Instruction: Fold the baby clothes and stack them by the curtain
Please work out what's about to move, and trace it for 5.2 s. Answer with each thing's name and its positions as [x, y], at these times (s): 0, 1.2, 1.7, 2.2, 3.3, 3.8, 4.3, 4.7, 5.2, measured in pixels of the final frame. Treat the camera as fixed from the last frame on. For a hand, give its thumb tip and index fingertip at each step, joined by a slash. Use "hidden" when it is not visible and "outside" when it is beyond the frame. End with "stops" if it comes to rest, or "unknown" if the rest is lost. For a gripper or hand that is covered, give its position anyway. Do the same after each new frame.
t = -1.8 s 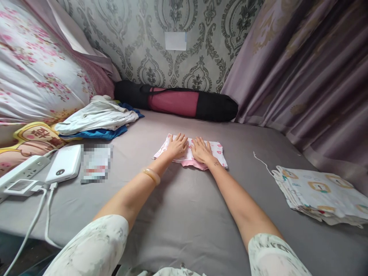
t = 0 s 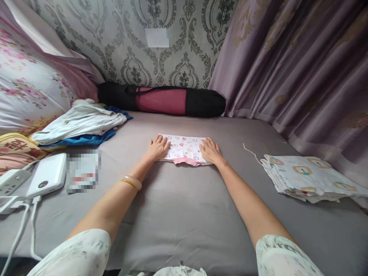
pink-patterned folded baby garment: [184, 150] [182, 151] [184, 152] [191, 148] [328, 166] [326, 171] [315, 174] stops
left hand: [169, 143]/[168, 140] [162, 145]/[154, 145] unknown
right hand: [201, 146]/[202, 140] [209, 148]/[212, 149] [209, 149]/[213, 150] [213, 146]/[221, 147] [343, 149]/[346, 153] [346, 158]/[350, 163] [337, 170]/[343, 167] [333, 174]/[338, 170] [338, 172]/[339, 172]

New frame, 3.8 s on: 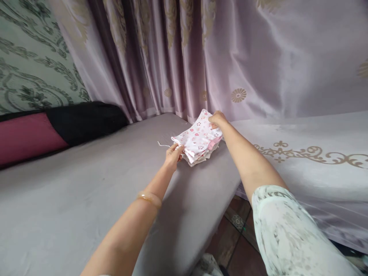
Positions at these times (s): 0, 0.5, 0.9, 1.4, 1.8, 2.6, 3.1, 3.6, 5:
pink-patterned folded baby garment: [199, 136] [198, 140] [198, 141] [198, 141] [199, 139] [195, 143] stops
left hand: [186, 145]/[183, 145] [187, 149]/[181, 149] [187, 150]/[174, 143] [187, 150]/[181, 145] [178, 153]/[172, 148] [57, 204]/[65, 203] [62, 205]/[70, 198] [60, 205]/[70, 198] unknown
right hand: [208, 120]/[210, 121] [209, 128]/[211, 125] [209, 131]/[211, 128] [209, 129]/[211, 129] [190, 137]/[192, 133] [172, 147]/[173, 140] [174, 152]/[174, 143] [126, 167]/[125, 161] [89, 190]/[90, 182]

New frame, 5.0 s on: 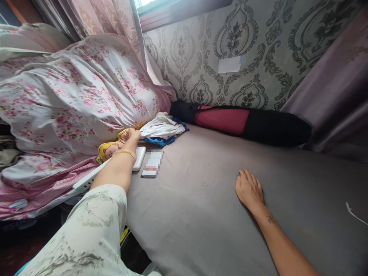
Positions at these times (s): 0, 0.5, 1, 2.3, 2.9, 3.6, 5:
white long-sleeved baby shirt: [161, 125] [162, 125] [176, 125] [234, 167] [257, 186] [254, 184] [271, 182]
left hand: [141, 134]/[137, 131] [148, 122]/[147, 121] [173, 113]/[170, 115] [237, 152]/[231, 154] [252, 164]/[241, 168] [248, 156]/[244, 160] [248, 173]/[241, 174]
right hand: [240, 179]/[240, 172] [240, 178]/[240, 172] [240, 178]/[240, 172] [270, 166]/[264, 162] [283, 181]/[271, 177] [263, 168]/[262, 170] [300, 161]/[303, 167]

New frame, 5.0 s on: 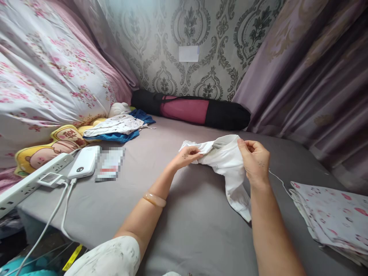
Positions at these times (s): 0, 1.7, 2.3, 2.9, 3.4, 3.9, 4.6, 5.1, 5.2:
white long-sleeved baby shirt: [223, 159] [203, 165] [207, 134] [208, 130] [207, 136] [208, 139] [205, 165] [196, 184] [196, 184]
left hand: [205, 155]/[201, 157] [188, 144]/[183, 146] [182, 96]/[180, 95] unknown
right hand: [238, 139]/[241, 144] [230, 152]/[229, 153] [257, 108]/[252, 113] [250, 103]/[246, 106] [249, 107]/[245, 110] [248, 116]/[240, 116] [271, 112]/[259, 119] [222, 152]/[219, 153] [221, 153]/[218, 154]

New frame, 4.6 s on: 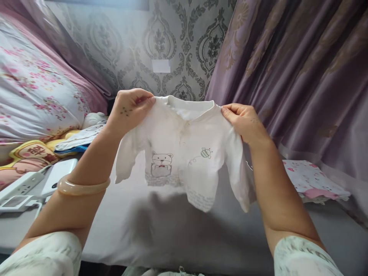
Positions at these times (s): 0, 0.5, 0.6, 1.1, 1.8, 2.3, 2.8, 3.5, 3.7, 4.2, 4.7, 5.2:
white long-sleeved baby shirt: [184, 152] [182, 177] [183, 178] [182, 175] [182, 166] [183, 166] [180, 165] [182, 162] stops
left hand: [153, 100]/[154, 102] [167, 144]/[168, 146] [167, 144]/[168, 146] [168, 143]/[168, 144] [169, 138]/[169, 139] [175, 139]/[174, 139] [174, 139]/[172, 139] [198, 146]/[200, 147] [199, 147]/[201, 147] [198, 147]/[201, 146] [202, 149]/[202, 145] [202, 150]/[201, 144]
right hand: [220, 107]/[216, 113] [200, 146]/[198, 147] [200, 147]/[198, 148] [197, 145]/[196, 147] [197, 140]/[197, 142] [193, 140]/[192, 140] [193, 140]/[193, 140] [215, 168]/[220, 171] [216, 168]/[219, 168] [230, 151]/[230, 149] [235, 153]/[232, 152] [209, 146]/[207, 144]

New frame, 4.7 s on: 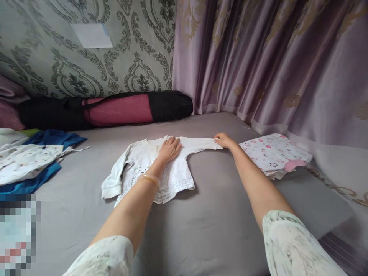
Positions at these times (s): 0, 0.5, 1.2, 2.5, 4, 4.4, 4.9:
left hand: [181, 145]/[180, 140] [181, 146]/[179, 139] [181, 146]/[178, 139] [114, 197]/[115, 183] [82, 161]/[83, 165] [78, 159]/[78, 161] [78, 161]/[74, 165]
right hand: [215, 141]/[213, 140] [188, 141]/[185, 138] [200, 145]/[199, 140] [136, 150]/[135, 147] [130, 150]/[133, 143] stops

